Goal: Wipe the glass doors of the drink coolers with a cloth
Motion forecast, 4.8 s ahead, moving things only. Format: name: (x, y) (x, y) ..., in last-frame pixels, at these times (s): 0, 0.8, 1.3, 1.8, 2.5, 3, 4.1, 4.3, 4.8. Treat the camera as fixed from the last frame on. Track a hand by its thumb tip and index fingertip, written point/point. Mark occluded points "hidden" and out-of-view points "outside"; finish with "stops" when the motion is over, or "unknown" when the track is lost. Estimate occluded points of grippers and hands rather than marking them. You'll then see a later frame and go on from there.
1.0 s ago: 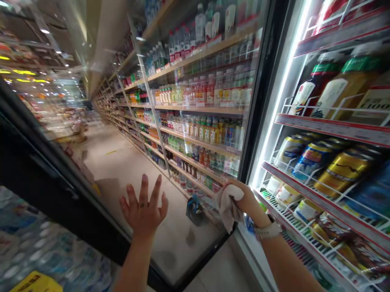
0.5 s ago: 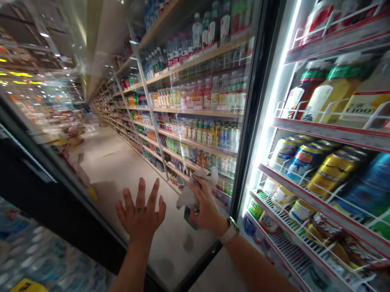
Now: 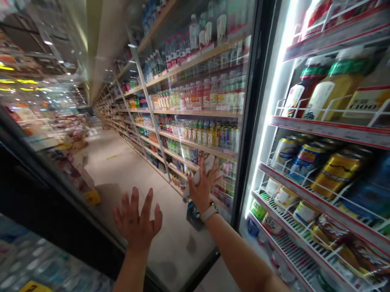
white cloth: (204, 173) (201, 156) (190, 186) (192, 188) (190, 196) (190, 175) (187, 155) (192, 175) (189, 157)
black-framed glass cooler door: (146, 126) (161, 121) (164, 121) (165, 122) (162, 123) (163, 121) (172, 124) stops
left hand: (157, 204)/(150, 193) (171, 178)/(162, 165) (169, 177)/(162, 165) (173, 180)/(164, 168) (174, 182)/(165, 170) (171, 181)/(165, 171) (171, 183)/(166, 172) stops
right hand: (189, 175)/(202, 160) (192, 165)/(190, 152) (183, 188)/(176, 180) (187, 193)/(179, 188) (187, 200)/(180, 195) (183, 189)/(176, 180) (179, 168)/(173, 153) (186, 188)/(180, 176) (183, 170)/(177, 156)

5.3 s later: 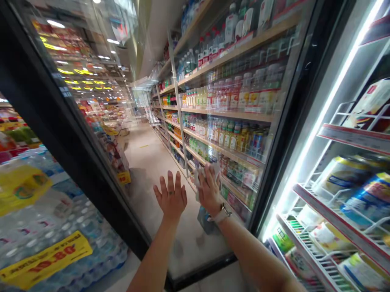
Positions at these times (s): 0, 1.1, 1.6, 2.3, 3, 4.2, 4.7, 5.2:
white cloth: (208, 176) (231, 187) (252, 160) (248, 163) (241, 155) (229, 163) (227, 193) (233, 180)
black-framed glass cooler door: (186, 122) (177, 126) (182, 126) (181, 127) (183, 127) (181, 123) stops
left hand: (182, 186)/(178, 174) (211, 188)/(210, 177) (209, 189)/(209, 179) (208, 185)/(208, 174) (207, 182)/(206, 171) (205, 177)/(204, 167) stops
right hand: (202, 186)/(197, 171) (223, 197)/(223, 183) (240, 171)/(246, 156) (241, 171)/(246, 158) (230, 164)/(237, 150) (222, 174)/(224, 160) (223, 201)/(218, 187) (225, 188)/(224, 176)

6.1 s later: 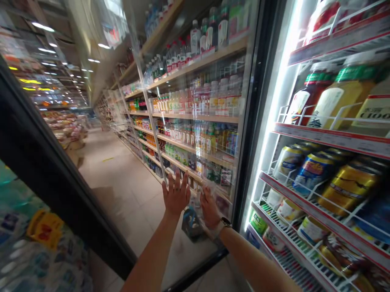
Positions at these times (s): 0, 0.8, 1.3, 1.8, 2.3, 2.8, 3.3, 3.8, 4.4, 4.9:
white cloth: (208, 199) (208, 165) (205, 198) (209, 169) (204, 164) (208, 188) (206, 164) (206, 164) (205, 200) (208, 191)
right hand: (205, 200)/(198, 189) (204, 177)/(203, 163) (204, 205)/(201, 194) (204, 181)/(200, 168) (204, 177)/(194, 168) (208, 197)/(196, 189) (203, 177)/(196, 165) (205, 175)/(197, 163) (209, 211)/(208, 212) (211, 204)/(208, 203)

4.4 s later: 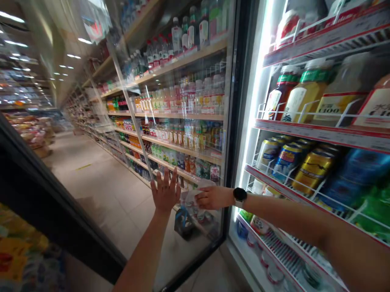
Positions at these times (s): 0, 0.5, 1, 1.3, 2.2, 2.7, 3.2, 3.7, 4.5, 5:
white cloth: (196, 196) (198, 187) (193, 176) (192, 163) (191, 171) (192, 149) (195, 181) (195, 184) (188, 194) (189, 156)
right hand: (201, 206)/(200, 207) (203, 199)/(199, 199) (193, 190)/(184, 185) (189, 179)/(181, 170) (185, 181)/(178, 172) (187, 163)/(180, 151) (191, 189)/(184, 178) (193, 193)/(184, 185) (189, 199)/(180, 192) (184, 167)/(176, 156)

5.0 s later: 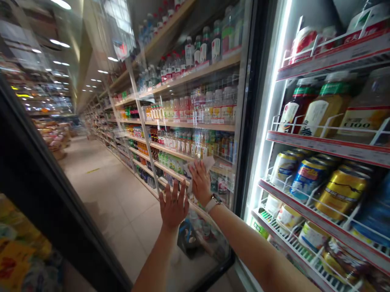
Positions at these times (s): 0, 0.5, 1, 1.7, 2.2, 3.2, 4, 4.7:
white cloth: (200, 168) (200, 198) (202, 196) (204, 180) (205, 184) (206, 170) (207, 166) (211, 174)
right hand: (194, 179)/(187, 168) (198, 205)/(187, 198) (199, 206)/(189, 197) (201, 190)/(193, 179) (203, 195)/(195, 181) (202, 182)/(195, 170) (202, 179)/(196, 166) (208, 184)/(200, 174)

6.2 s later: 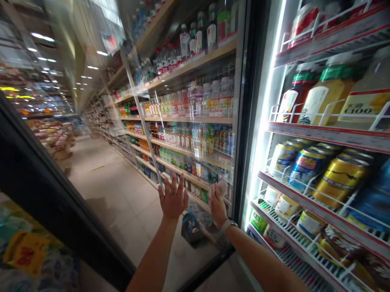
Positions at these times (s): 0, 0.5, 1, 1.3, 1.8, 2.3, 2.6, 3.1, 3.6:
white cloth: (218, 191) (188, 187) (195, 187) (194, 193) (182, 181) (179, 190) (180, 216) (182, 209) (177, 204)
black-framed glass cooler door: (151, 131) (151, 134) (155, 132) (160, 127) (167, 128) (175, 131) stops
left hand: (185, 190)/(182, 178) (185, 197)/(182, 183) (185, 192)/(190, 185) (186, 196)/(194, 186) (182, 188)/(183, 173) (183, 197)/(182, 185) (179, 211)/(175, 202) (184, 197)/(179, 185) (186, 190)/(179, 190)
right hand: (213, 198)/(210, 186) (185, 198)/(184, 182) (201, 173)/(194, 162) (192, 168)/(184, 158) (190, 168)/(183, 156) (191, 169)/(187, 156) (191, 170)/(187, 157) (191, 168)/(186, 155) (189, 168)/(182, 157)

